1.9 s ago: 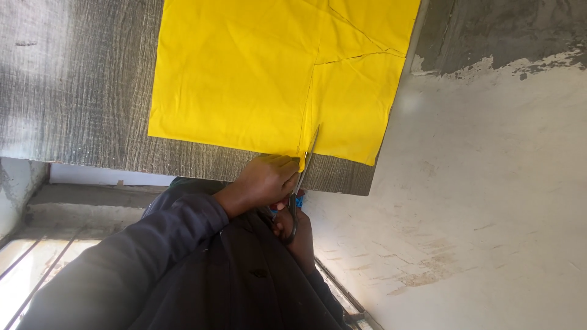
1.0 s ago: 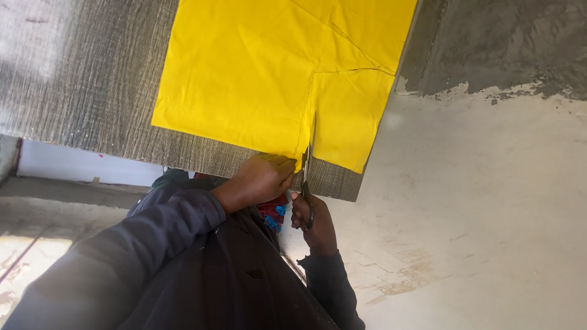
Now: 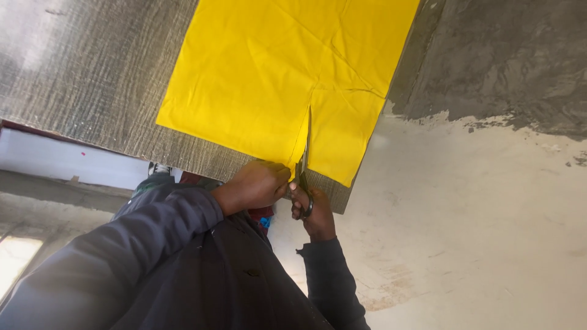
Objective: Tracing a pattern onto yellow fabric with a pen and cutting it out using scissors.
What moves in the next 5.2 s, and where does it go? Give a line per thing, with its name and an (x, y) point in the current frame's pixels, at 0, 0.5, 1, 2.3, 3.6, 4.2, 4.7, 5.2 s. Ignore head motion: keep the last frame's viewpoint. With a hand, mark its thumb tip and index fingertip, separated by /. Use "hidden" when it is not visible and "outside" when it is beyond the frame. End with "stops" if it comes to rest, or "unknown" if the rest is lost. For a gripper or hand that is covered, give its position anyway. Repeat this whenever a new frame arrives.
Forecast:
metal scissors with black handles: (305, 165) (307, 144) (308, 131) (307, 129) (318, 210) (282, 236) (280, 220) (280, 206)
left hand: (287, 183)/(281, 185) (285, 184)/(279, 186) (285, 186)/(279, 188) (283, 188)/(275, 190) (293, 201)/(295, 193) (270, 166)/(267, 162) (272, 146)/(270, 143) (258, 174)/(262, 165)
right hand: (290, 182)/(291, 197) (294, 155)/(293, 173) (298, 142)/(289, 161) (299, 136)/(290, 153) (310, 236)/(298, 241) (270, 265)/(267, 274) (267, 245)/(262, 262) (263, 228)/(260, 247)

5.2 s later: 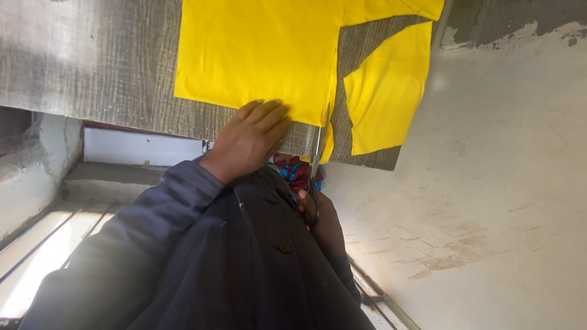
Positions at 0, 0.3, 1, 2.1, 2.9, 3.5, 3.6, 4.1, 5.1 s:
metal scissors with black handles: (316, 165) (313, 160) (318, 150) (320, 118) (317, 85) (316, 78) (317, 80) (324, 61) (337, 40)
left hand: (286, 133)/(290, 123) (283, 135)/(285, 125) (278, 132)/(278, 126) (225, 99)/(223, 99) (198, 93)/(201, 92) (201, 91)/(200, 90) (200, 91)/(201, 90) (200, 89)/(199, 87) (195, 93)/(197, 94)
right hand: (300, 190)/(300, 209) (296, 182)/(298, 203) (301, 171)/(298, 187) (305, 134)/(302, 152) (302, 101)/(301, 128) (298, 95)/(302, 125) (299, 98)/(303, 125) (308, 81)/(307, 107) (323, 57)/(316, 89)

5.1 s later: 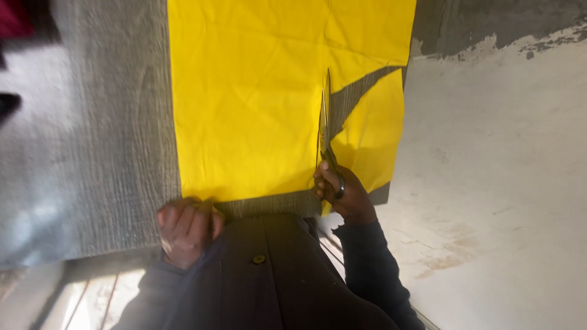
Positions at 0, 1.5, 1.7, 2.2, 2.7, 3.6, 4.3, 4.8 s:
metal scissors with black handles: (327, 138) (334, 91) (332, 92) (334, 76) (341, 75) (347, 41) (342, 39) (352, 10)
right hand: (317, 158)/(315, 179) (324, 110)/(326, 130) (322, 111)/(327, 133) (321, 89)/(321, 107) (326, 89)/(338, 117) (333, 57)/(339, 79) (330, 54)/(333, 71) (342, 24)/(341, 39)

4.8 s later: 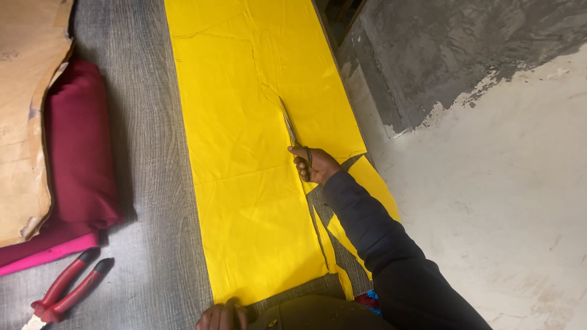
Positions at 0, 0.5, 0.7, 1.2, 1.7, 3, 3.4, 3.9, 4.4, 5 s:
metal scissors with black handles: (293, 139) (296, 147) (308, 166) (333, 247) (326, 279) (393, 267) (373, 262) (373, 256) (368, 260) (366, 266)
left hand: (232, 304)/(233, 300) (233, 306)/(236, 303) (238, 310)/(236, 307) (241, 310)/(238, 307) (238, 312)/(236, 308) (329, 271)/(293, 259) (321, 286)/(298, 276) (316, 292)/(298, 284) stops
right hand: (290, 149)/(294, 156) (291, 153)/(298, 163) (307, 174)/(311, 191) (337, 272)/(334, 286) (329, 309)/(337, 319) (414, 281)/(419, 277) (398, 271)/(403, 267) (398, 259)/(405, 257) (391, 270)/(399, 262) (392, 278)/(397, 269)

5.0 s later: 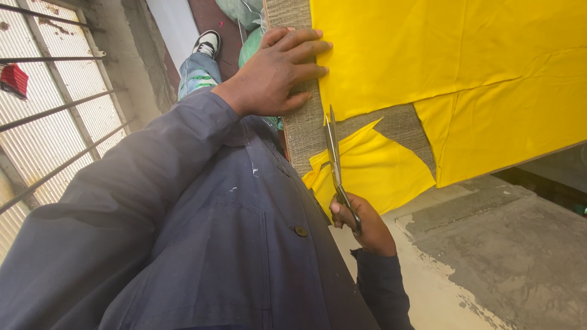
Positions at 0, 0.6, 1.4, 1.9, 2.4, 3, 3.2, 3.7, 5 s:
metal scissors with black handles: (337, 172) (335, 164) (333, 163) (334, 163) (333, 149) (330, 144) (330, 142) (327, 127) (323, 102)
long thin yellow fabric strip: hidden (321, 114) (321, 114) (322, 113) (324, 107) (316, 94) (313, 93) (306, 83) (302, 74)
left hand: (315, 98)/(330, 71) (314, 97)/(330, 70) (314, 94)/(328, 72) (329, 120)/(309, 110) (320, 111)/(307, 117) (318, 110)/(305, 117) (315, 110)/(303, 118) (309, 111)/(298, 118) (307, 111)/(298, 118)
right hand: (331, 203)/(328, 212) (327, 192)/(330, 205) (325, 194)/(328, 207) (330, 191)/(331, 205) (332, 182)/(330, 194) (324, 175)/(329, 190) (327, 174)/(329, 188) (324, 160)/(328, 174) (327, 137)/(319, 152)

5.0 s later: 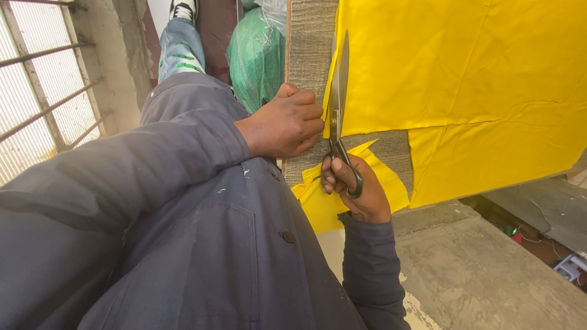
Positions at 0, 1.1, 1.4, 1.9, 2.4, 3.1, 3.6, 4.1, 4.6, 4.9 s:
metal scissors with black handles: (336, 121) (342, 93) (349, 74) (342, 75) (341, 63) (339, 44) (418, 162) (372, 236) (346, 242) (334, 276)
tapered yellow fabric strip: (315, 173) (315, 173) (315, 173) (315, 173) (315, 173) (315, 173) (315, 173) (315, 173) (295, 167) (270, 162)
long thin yellow fabric strip: (328, 96) (332, 79) (337, 67) (332, 66) (330, 58) (327, 57) (284, 45) (269, 51) (252, 56) (252, 56)
left hand: (318, 127)/(308, 132) (317, 128)/(309, 132) (316, 130)/(308, 133) (316, 130)/(311, 131) (314, 130)/(311, 132) (315, 131)/(308, 133) (211, 47)/(202, 51) (273, 78)/(285, 74) (276, 197)/(282, 194) (237, 242)/(253, 242)
right hand: (334, 158)/(322, 169) (339, 132)/(328, 146) (345, 112)/(330, 125) (328, 110)/(324, 127) (338, 102)/(323, 119) (323, 84)/(327, 106) (391, 187)/(376, 201) (354, 237)/(333, 243) (321, 244)/(306, 252) (305, 273)/(293, 276)

